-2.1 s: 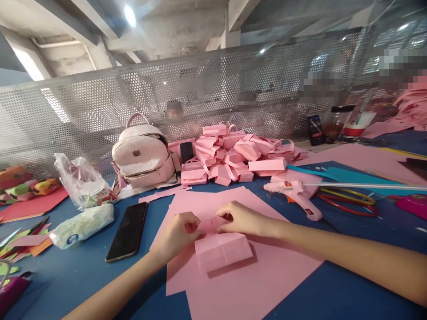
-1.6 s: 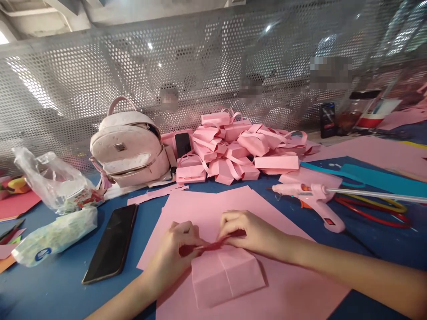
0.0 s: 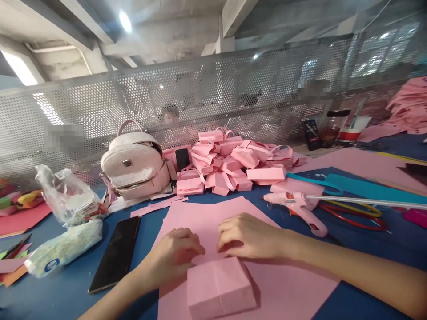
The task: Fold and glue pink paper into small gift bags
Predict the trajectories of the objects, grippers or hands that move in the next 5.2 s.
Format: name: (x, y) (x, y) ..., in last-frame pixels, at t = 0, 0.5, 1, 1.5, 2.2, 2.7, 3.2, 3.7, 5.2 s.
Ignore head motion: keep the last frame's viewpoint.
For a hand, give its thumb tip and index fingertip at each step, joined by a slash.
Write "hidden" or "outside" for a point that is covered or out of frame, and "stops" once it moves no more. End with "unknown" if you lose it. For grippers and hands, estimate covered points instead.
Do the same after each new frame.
folded pink paper bag: (219, 283) (210, 283) (210, 260) (210, 267) (215, 275) (220, 262) (219, 250) (219, 219) (211, 222)
wide pink paper strip: (155, 207) (155, 207) (155, 207) (155, 207) (155, 207) (155, 207) (155, 207) (155, 207) (156, 195)
left hand: (195, 264)/(206, 256) (190, 233)/(195, 240) (188, 237)/(198, 234) (201, 276)/(204, 241) (208, 285)/(216, 255) (210, 283)/(225, 252) (201, 268)/(222, 247) (168, 221)/(167, 218) (161, 195)/(163, 191)
right hand: (227, 251)/(220, 256) (218, 244)/(210, 240) (225, 233)/(211, 232) (222, 254)/(209, 243) (222, 250)/(204, 241) (218, 247)/(205, 225) (218, 241)/(207, 228) (224, 210)/(221, 200) (220, 221)/(217, 206)

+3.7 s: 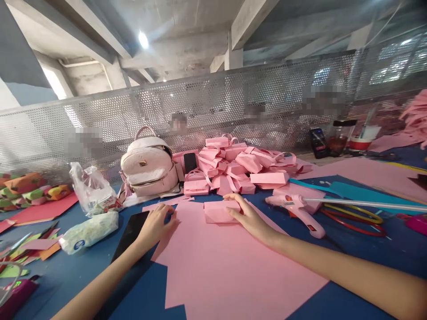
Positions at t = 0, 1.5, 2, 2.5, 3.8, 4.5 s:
wide pink paper strip: (167, 203) (164, 193) (166, 188) (165, 181) (173, 178) (190, 215)
narrow pink paper strip: hidden (175, 194) (170, 195) (167, 207) (186, 235) (188, 236)
left hand: (176, 216)/(174, 214) (169, 193)/(171, 190) (173, 185)/(175, 183) (171, 178)/(172, 177) (178, 174)/(180, 163) (177, 202)/(181, 190)
right hand: (226, 207)/(223, 199) (222, 217)/(219, 204) (222, 217)/(220, 204) (223, 217)/(220, 203) (181, 212)/(179, 209) (221, 218)/(232, 230)

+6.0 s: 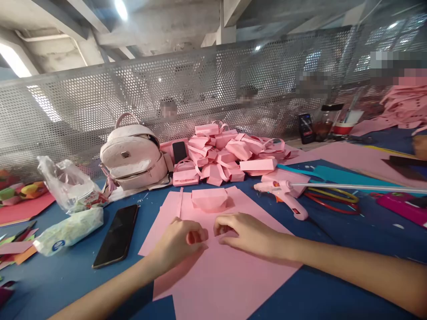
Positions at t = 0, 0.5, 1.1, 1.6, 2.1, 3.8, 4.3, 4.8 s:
wide pink paper strip: (212, 238) (203, 187) (208, 192) (208, 197) (218, 226) (197, 216) (187, 204) (179, 177)
red and yellow scissors: (331, 198) (331, 198) (331, 198) (331, 198) (331, 198) hidden hidden (241, 234)
left hand: (206, 246)/(204, 246) (185, 186)/(187, 187) (187, 200)/(190, 199) (188, 203)/(192, 206) (176, 198)/(176, 180) (195, 207)/(194, 209) (183, 192)/(181, 196) (170, 164)/(166, 193)
right hand: (224, 237)/(219, 237) (227, 184)/(223, 191) (234, 197)/(231, 196) (228, 202)/(227, 196) (216, 218)/(220, 225) unknown

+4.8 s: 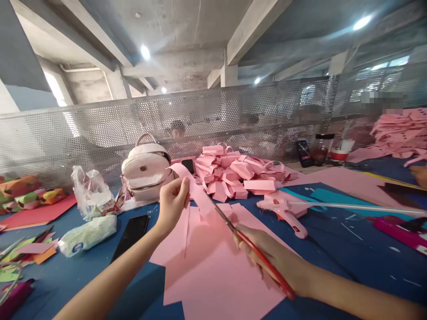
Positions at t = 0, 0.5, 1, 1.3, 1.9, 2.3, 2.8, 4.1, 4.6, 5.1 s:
wide pink paper strip: (194, 188) (189, 182) (191, 183) (192, 183) (193, 183) (195, 184) (199, 188) (209, 199) (212, 203) (216, 207)
left hand: (189, 178)/(183, 201) (190, 181)/(184, 204) (190, 182)/(185, 203) (190, 182)/(185, 201) (197, 188)/(189, 206) (196, 186)/(189, 205) (201, 193)/(194, 211) (209, 200)/(201, 216) (210, 200)/(201, 217) (218, 201)/(205, 219)
right hand: (230, 240)/(238, 251) (223, 244)/(234, 255) (229, 238)/(240, 255) (225, 244)/(240, 253) (227, 244)/(235, 253) (226, 245)/(238, 252) (225, 247)/(235, 252) (228, 240)/(232, 253) stops

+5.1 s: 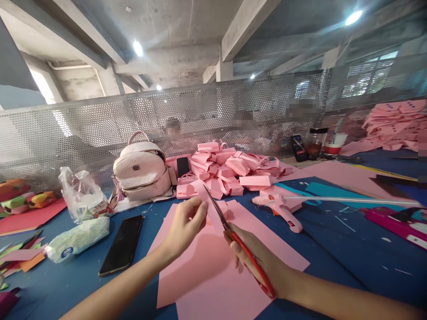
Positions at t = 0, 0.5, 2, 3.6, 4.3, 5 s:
wide pink paper strip: (208, 204) (211, 206) (212, 213) (216, 218) (221, 229) (228, 242)
left hand: (211, 199)/(198, 218) (217, 202)/(205, 224) (211, 200)/(199, 223) (214, 202)/(203, 229) (214, 199)/(201, 224) (220, 206)/(203, 231)

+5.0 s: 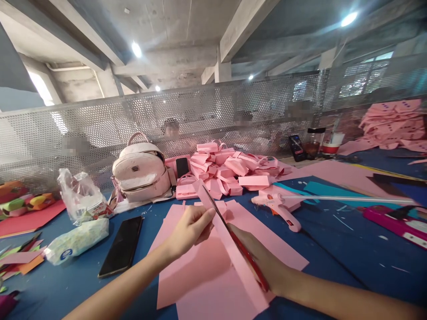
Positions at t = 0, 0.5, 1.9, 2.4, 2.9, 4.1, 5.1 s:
wide pink paper strip: (227, 242) (226, 242) (207, 210) (206, 212) (199, 200) (192, 193) (213, 211)
red and yellow scissors: (238, 244) (235, 240) (238, 221) (250, 212) (243, 216) (238, 221) (240, 223)
left hand: (219, 206)/(203, 231) (220, 208)/(203, 233) (214, 204)/(206, 225) (207, 199)/(200, 209) (194, 189)/(189, 197) (193, 185)/(188, 188) (220, 212)/(213, 220)
right hand: (223, 241)/(224, 250) (223, 240)/(228, 249) (234, 215)/(238, 234) (231, 215)/(242, 224) (224, 225)/(236, 226) (236, 217)/(232, 237) (232, 221)/(231, 230)

